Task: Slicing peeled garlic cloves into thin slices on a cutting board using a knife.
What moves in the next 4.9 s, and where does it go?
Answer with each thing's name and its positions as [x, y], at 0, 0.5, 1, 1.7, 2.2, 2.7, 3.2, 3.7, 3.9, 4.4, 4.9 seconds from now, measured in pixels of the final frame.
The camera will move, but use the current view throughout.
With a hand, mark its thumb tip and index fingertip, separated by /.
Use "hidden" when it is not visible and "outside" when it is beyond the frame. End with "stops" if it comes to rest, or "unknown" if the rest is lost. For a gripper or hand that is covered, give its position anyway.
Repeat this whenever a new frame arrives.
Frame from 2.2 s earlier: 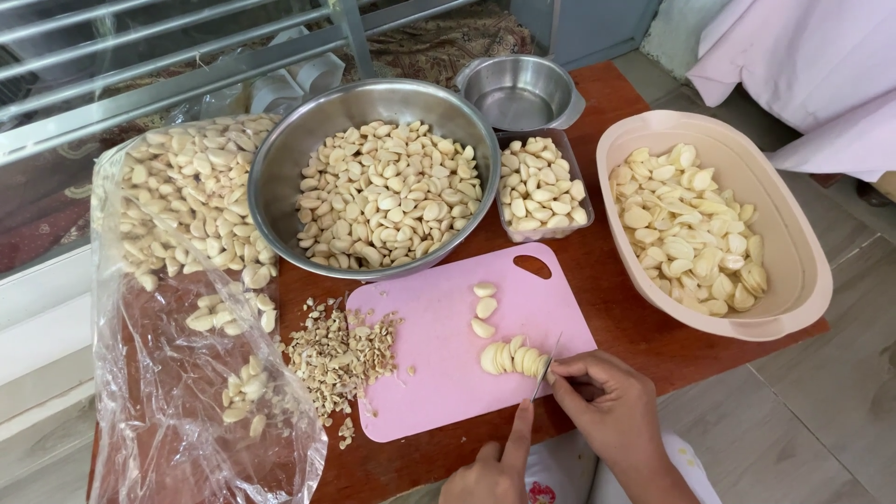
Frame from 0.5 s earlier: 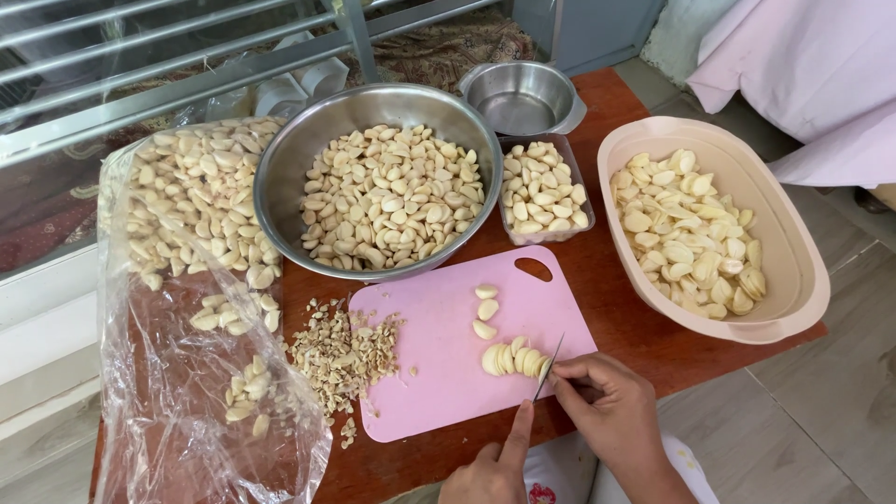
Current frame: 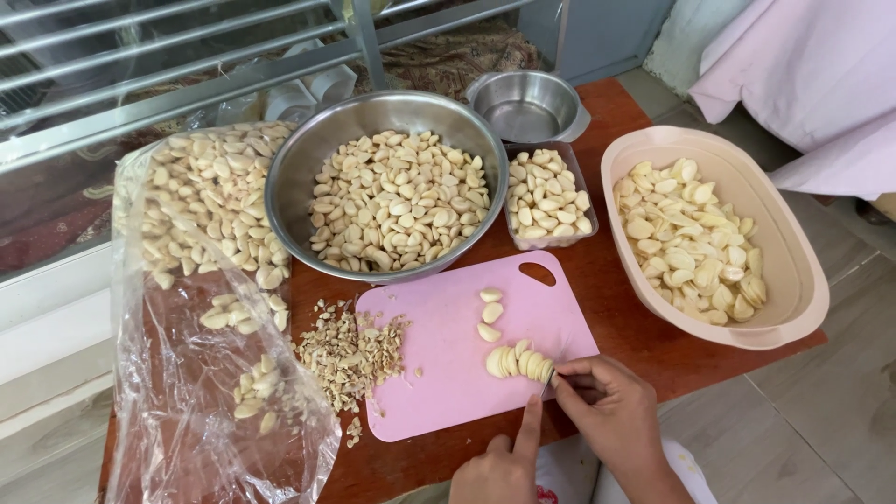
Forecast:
small dark-handled knife: [547, 382] [551, 371] [550, 374] [536, 390] [547, 368] [543, 368] [547, 367] [567, 344] [568, 347] [476, 333] [470, 386]
peeled garlic clove: [554, 375] [551, 371] [511, 278] hidden hidden hidden hidden hidden hidden hidden hidden
peeled garlic clove: [489, 332] [489, 332] [489, 332] [477, 334] [570, 354] [572, 370] [570, 379] [544, 407] [542, 409] [549, 406] [557, 378]
left hand: [522, 460]/[533, 396] [516, 453]/[531, 394] [527, 457]/[531, 391] [532, 457]/[527, 390] [506, 456]/[526, 393] [504, 461]/[521, 394] [528, 430]/[517, 384] [530, 398]/[531, 363] [530, 403]/[532, 368] [465, 396]/[458, 361] [468, 428]/[466, 387]
right hand: [558, 381]/[556, 370] [558, 383]/[553, 377] [527, 273]/[520, 263] [477, 345]/[465, 332] [581, 356]/[570, 339] [577, 387]/[574, 356] [581, 389]/[572, 360] [558, 410]/[551, 369] [556, 412]/[550, 372] [562, 411]/[554, 372] [563, 384]/[554, 367]

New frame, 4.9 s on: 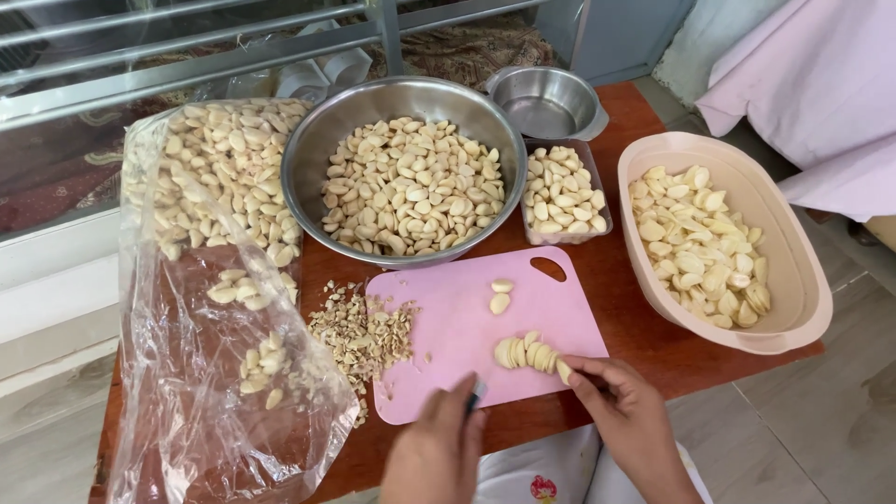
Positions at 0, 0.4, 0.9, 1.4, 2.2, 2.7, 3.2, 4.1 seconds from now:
small dark-handled knife: [480, 374] [543, 387] [546, 382] [546, 382] [548, 378] [547, 381] [553, 373] [547, 377]
left hand: [477, 415]/[476, 375] [514, 453]/[519, 408] [516, 451]/[524, 406] [514, 447]/[521, 404] [511, 440]/[519, 402] [504, 449]/[520, 403] [513, 442]/[525, 402] [509, 452]/[523, 402]

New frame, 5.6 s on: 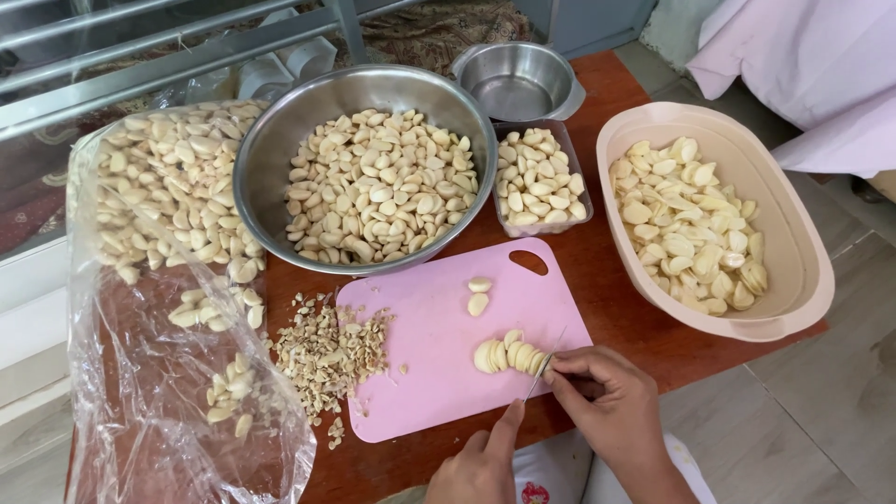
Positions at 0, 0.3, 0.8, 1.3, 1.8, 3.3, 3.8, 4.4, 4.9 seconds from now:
left hand: [498, 458]/[515, 400] [498, 463]/[510, 406] [502, 469]/[507, 409] [492, 471]/[505, 414] [493, 463]/[510, 408] [502, 472]/[503, 419] [499, 472]/[504, 417] [505, 468]/[518, 396] [491, 464]/[501, 414]

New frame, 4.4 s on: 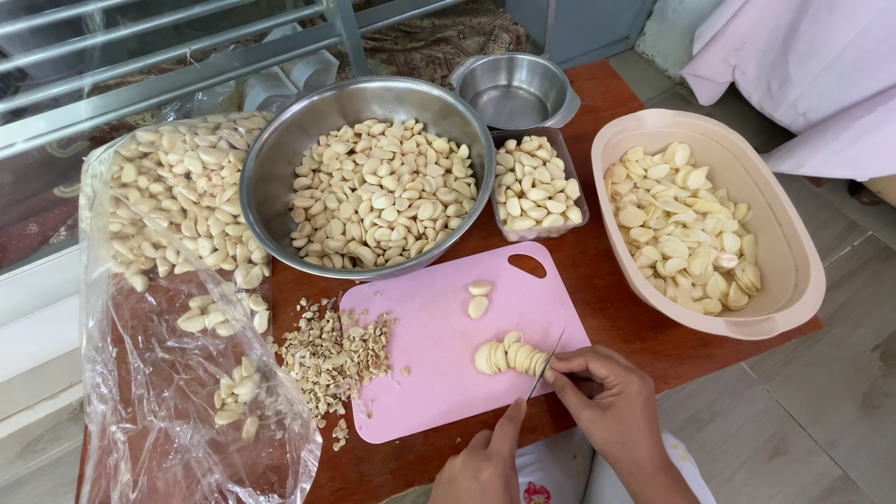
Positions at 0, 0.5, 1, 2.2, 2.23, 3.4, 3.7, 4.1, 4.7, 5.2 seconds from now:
small dark-handled knife: [542, 370] [530, 384] [532, 388] [536, 376] [535, 377] [539, 374] [542, 371] [536, 381] stops
peeled garlic clove: [547, 368] [547, 370] [547, 368] [548, 367] [548, 368] [548, 368] [549, 369] [544, 370] [462, 254] hidden
left hand: [506, 467]/[518, 395] [493, 464]/[502, 414] [513, 477]/[504, 419] [500, 461]/[511, 406] [502, 464]/[508, 409] [503, 464]/[514, 406] [509, 467]/[521, 396] [498, 459]/[509, 403] [501, 440]/[513, 398] [505, 436]/[514, 394]
right hand: [551, 373]/[550, 368] [552, 373]/[549, 368] [550, 373]/[550, 368] [554, 373]/[550, 366] [553, 374]/[550, 367] [553, 372]/[550, 368] [555, 374]/[551, 368] [545, 376]/[545, 365] [483, 267]/[479, 252] [477, 279]/[466, 270]

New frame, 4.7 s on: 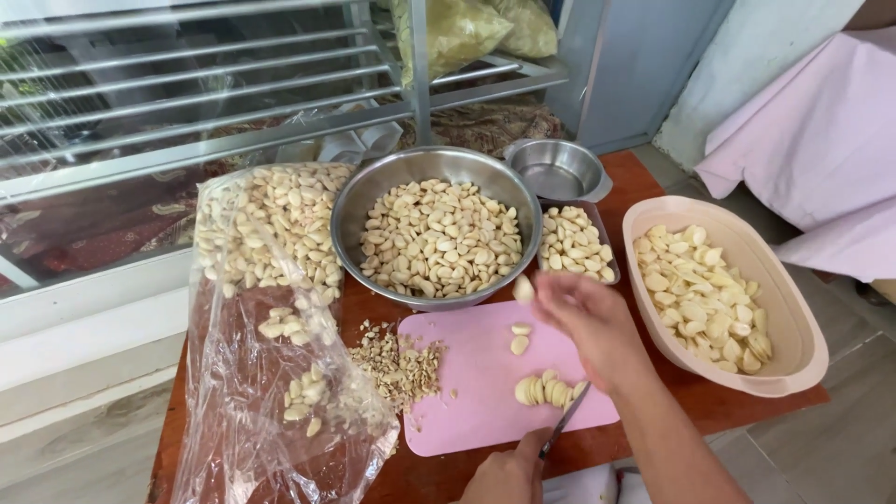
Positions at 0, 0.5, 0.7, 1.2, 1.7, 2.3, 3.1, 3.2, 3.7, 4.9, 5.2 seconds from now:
peeled garlic clove: [521, 329] [519, 322] [542, 330] [598, 395] [585, 396] stops
left hand: [536, 467]/[547, 430] [538, 466]/[546, 428] [538, 467]/[546, 430] [538, 473]/[543, 430] [541, 481]/[545, 436] [541, 480]/[546, 437] [538, 502]/[553, 428] [537, 502]/[553, 428] [529, 490]/[548, 432] stops
right hand: [542, 302]/[537, 290] [523, 318]/[513, 310] [553, 328]/[539, 316] [601, 405]/[595, 378] [587, 405]/[588, 386] [589, 405]/[589, 392] stops

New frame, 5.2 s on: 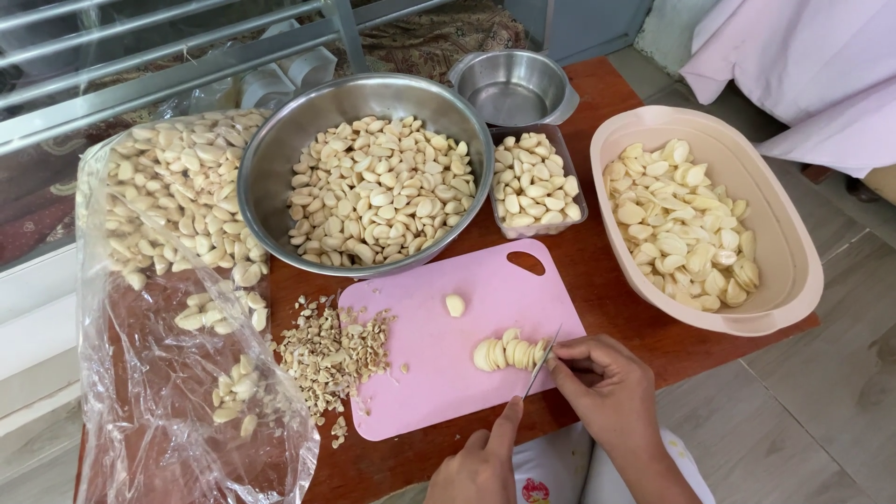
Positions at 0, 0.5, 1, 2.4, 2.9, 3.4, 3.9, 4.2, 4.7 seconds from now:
left hand: [497, 461]/[513, 396] [494, 452]/[511, 392] [491, 461]/[509, 400] [485, 464]/[505, 402] [491, 466]/[507, 404] [497, 467]/[514, 398] [497, 472]/[511, 398] [480, 468]/[502, 407] [486, 464]/[506, 408]

